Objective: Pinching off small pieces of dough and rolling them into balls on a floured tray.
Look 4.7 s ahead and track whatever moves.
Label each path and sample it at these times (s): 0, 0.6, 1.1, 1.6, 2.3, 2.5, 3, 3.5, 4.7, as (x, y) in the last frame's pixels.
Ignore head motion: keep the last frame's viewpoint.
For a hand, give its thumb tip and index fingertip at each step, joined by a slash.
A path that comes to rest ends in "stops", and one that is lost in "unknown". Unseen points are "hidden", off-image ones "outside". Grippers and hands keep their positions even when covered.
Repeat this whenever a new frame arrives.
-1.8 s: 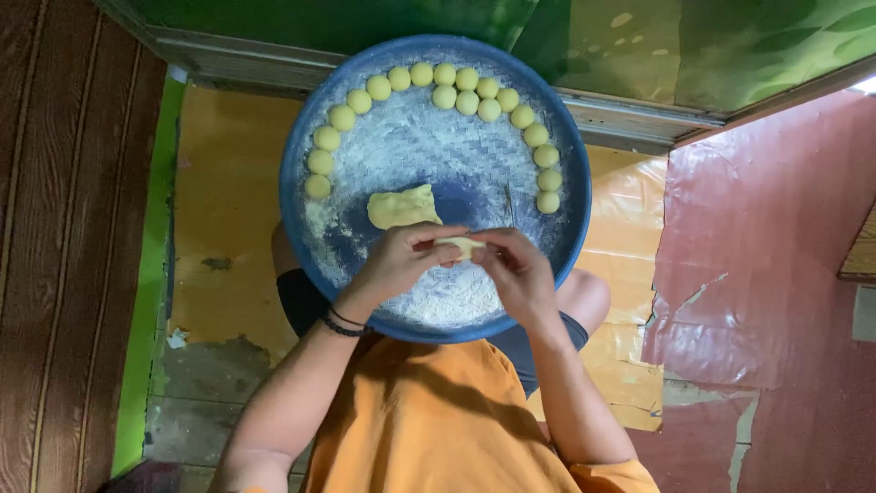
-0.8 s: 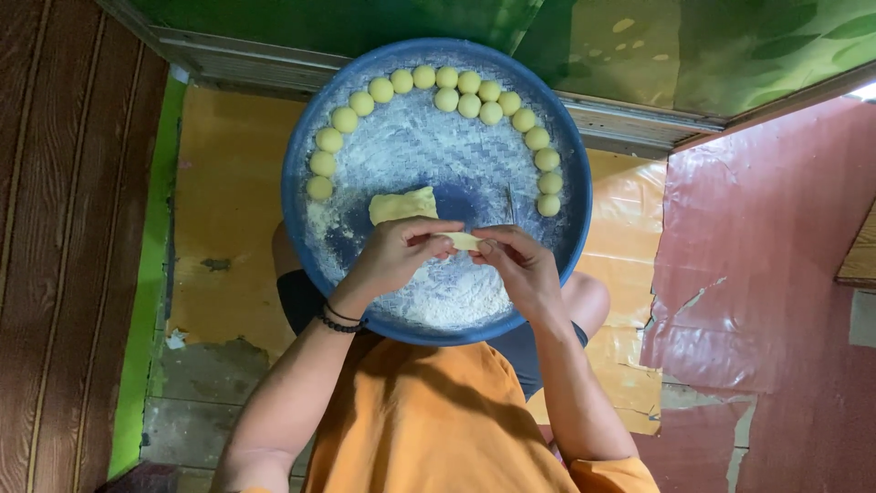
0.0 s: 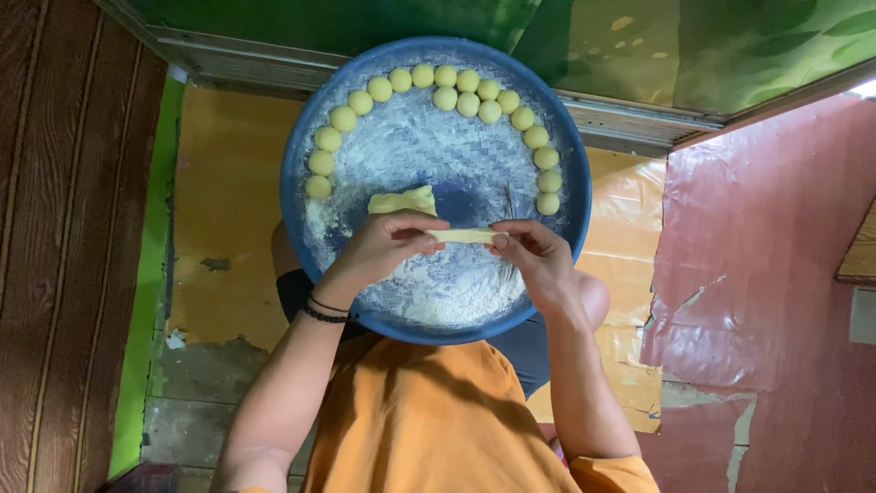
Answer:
left hand: (432, 242)/(443, 227) (459, 247)/(466, 219) (466, 246)/(465, 226) (457, 238)/(460, 228) (461, 244)/(459, 226) (452, 248)/(457, 232) (433, 239)/(441, 225) (422, 226)/(426, 213) (459, 243)/(465, 228)
right hand: (503, 237)/(497, 228) (468, 235)/(481, 223) (474, 252)/(470, 238) (471, 254)/(475, 229) (472, 250)/(469, 237) (485, 245)/(486, 233) (497, 245)/(490, 235) (499, 235)/(496, 228) (480, 245)/(477, 233)

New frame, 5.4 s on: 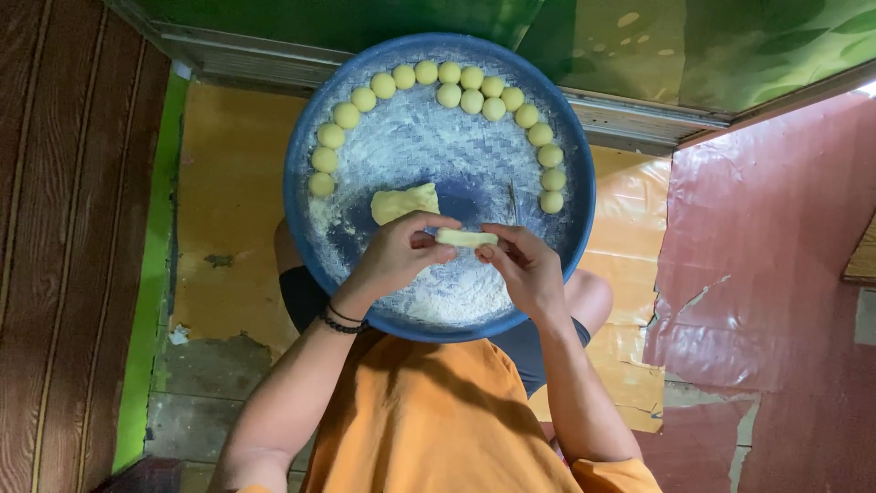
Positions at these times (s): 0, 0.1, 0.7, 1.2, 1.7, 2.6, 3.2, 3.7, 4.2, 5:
left hand: (452, 252)/(455, 226) (451, 248)/(454, 227) (453, 240)/(456, 221) (448, 244)/(450, 223) (429, 231)/(435, 220) (459, 242)/(465, 219) (467, 249)/(467, 223) (454, 252)/(460, 233) (448, 245)/(455, 232) (438, 238)/(444, 225)
right hand: (488, 249)/(485, 229) (482, 251)/(483, 227) (484, 242)/(481, 226) (498, 246)/(489, 235) (512, 242)/(504, 227) (477, 243)/(481, 229) (478, 253)/(477, 234) (487, 249)/(485, 237) (486, 250)/(483, 232) (502, 244)/(498, 232)

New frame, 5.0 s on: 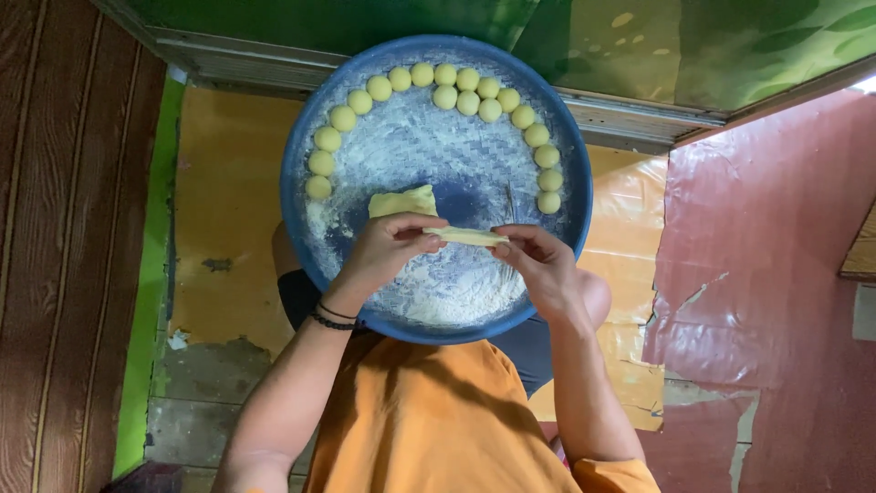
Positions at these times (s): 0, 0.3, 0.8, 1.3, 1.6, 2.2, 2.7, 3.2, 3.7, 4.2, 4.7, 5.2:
small piece of yellow dough: (465, 237) (468, 236) (456, 228) (486, 222) (465, 240) (461, 245) (460, 244) (463, 244) (463, 237) (461, 226) (472, 231) (457, 241)
left hand: (437, 238)/(443, 224) (434, 238)/(438, 223) (425, 224)/(426, 209) (472, 256)/(481, 225) (466, 246)/(468, 225) (464, 256)/(463, 234) (461, 243)/(465, 234) (448, 244)/(456, 231) (432, 238)/(439, 225) (425, 229)/(425, 215) (461, 247)/(470, 219) (472, 250)/(465, 225)
right hand: (502, 243)/(498, 231) (509, 241)/(506, 229) (497, 238)/(498, 232) (485, 230)/(497, 223) (486, 242)/(482, 227) (481, 244)/(473, 235) (468, 251)/(467, 237) (481, 244)/(478, 240) (496, 242)/(494, 231) (506, 231)/(506, 226) (459, 242)/(478, 223) (475, 249)/(475, 233)

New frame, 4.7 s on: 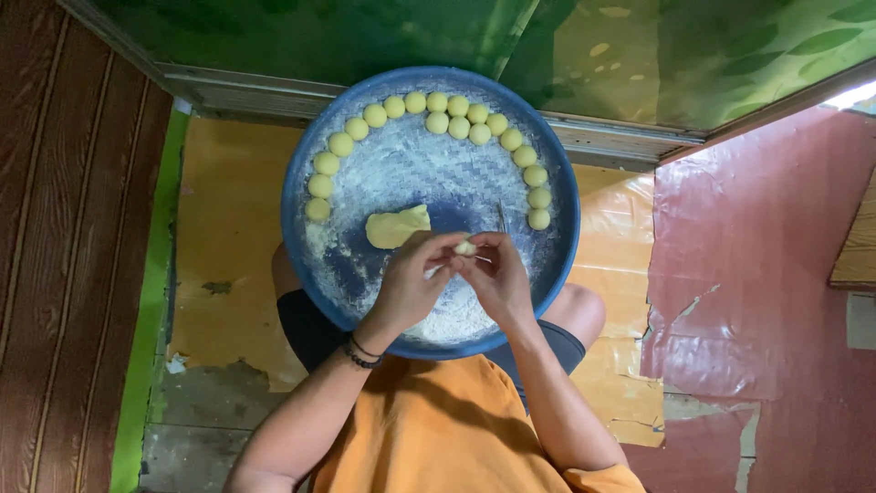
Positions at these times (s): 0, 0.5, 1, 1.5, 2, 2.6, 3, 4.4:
small piece of yellow dough: (465, 248) (451, 257) (441, 264) (452, 258) (462, 235) (460, 253) (458, 259) (457, 245)
left hand: (455, 263)/(463, 236) (465, 265)/(459, 242) (449, 271)/(454, 256) (433, 261)/(451, 244) (443, 245)/(446, 226) (448, 252)/(459, 234) (459, 269)/(461, 250) (430, 244)/(430, 234)
right hand: (454, 258)/(471, 240) (469, 265)/(469, 250) (471, 267)/(463, 259) (492, 257)/(488, 244) (469, 254)/(478, 232) (464, 261)/(471, 244) (465, 268)/(470, 249) (494, 249)/(496, 239)

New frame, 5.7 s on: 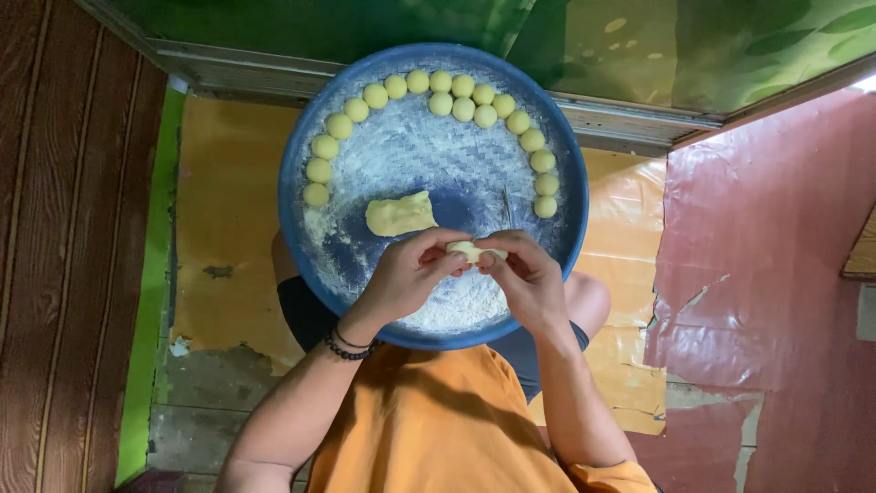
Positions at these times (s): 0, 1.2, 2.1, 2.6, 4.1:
small piece of yellow dough: (472, 252) (464, 244) (463, 217) (472, 247) (466, 232)
left hand: (464, 257)/(468, 239) (451, 247)/(455, 230) (448, 231)/(440, 211) (458, 253)/(462, 232) (427, 232)/(433, 218)
right hand: (490, 255)/(479, 243) (482, 248)/(479, 238) (503, 246)/(497, 223) (471, 258)/(471, 234) (511, 240)/(512, 229)

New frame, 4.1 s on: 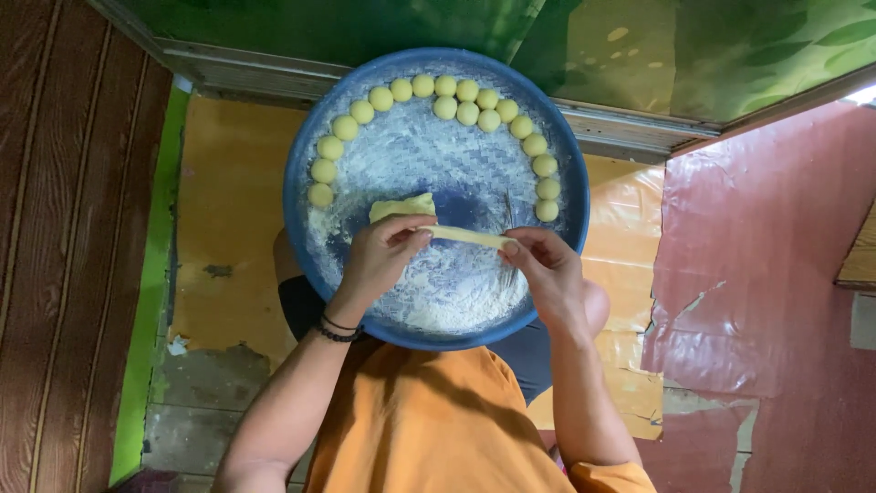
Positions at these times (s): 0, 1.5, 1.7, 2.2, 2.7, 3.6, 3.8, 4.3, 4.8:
small piece of yellow dough: (465, 236) (473, 252) (464, 258) (460, 249) (459, 234) (473, 251) (469, 254) (472, 247) (469, 227)
left hand: (427, 235)/(433, 222) (459, 259)/(464, 244) (463, 265)/(465, 246) (442, 251)/(448, 235) (428, 240)/(435, 222) (467, 260)/(468, 236) (460, 257)/(467, 236) (454, 248)/(456, 220) (439, 239)/(441, 217)
right hand: (510, 244)/(510, 233) (485, 253)/(481, 239) (474, 262)/(467, 250) (483, 255)/(481, 246) (502, 233)/(503, 223) (479, 260)/(474, 242) (478, 265)/(475, 249) (501, 256)/(496, 244) (515, 235)/(504, 217)

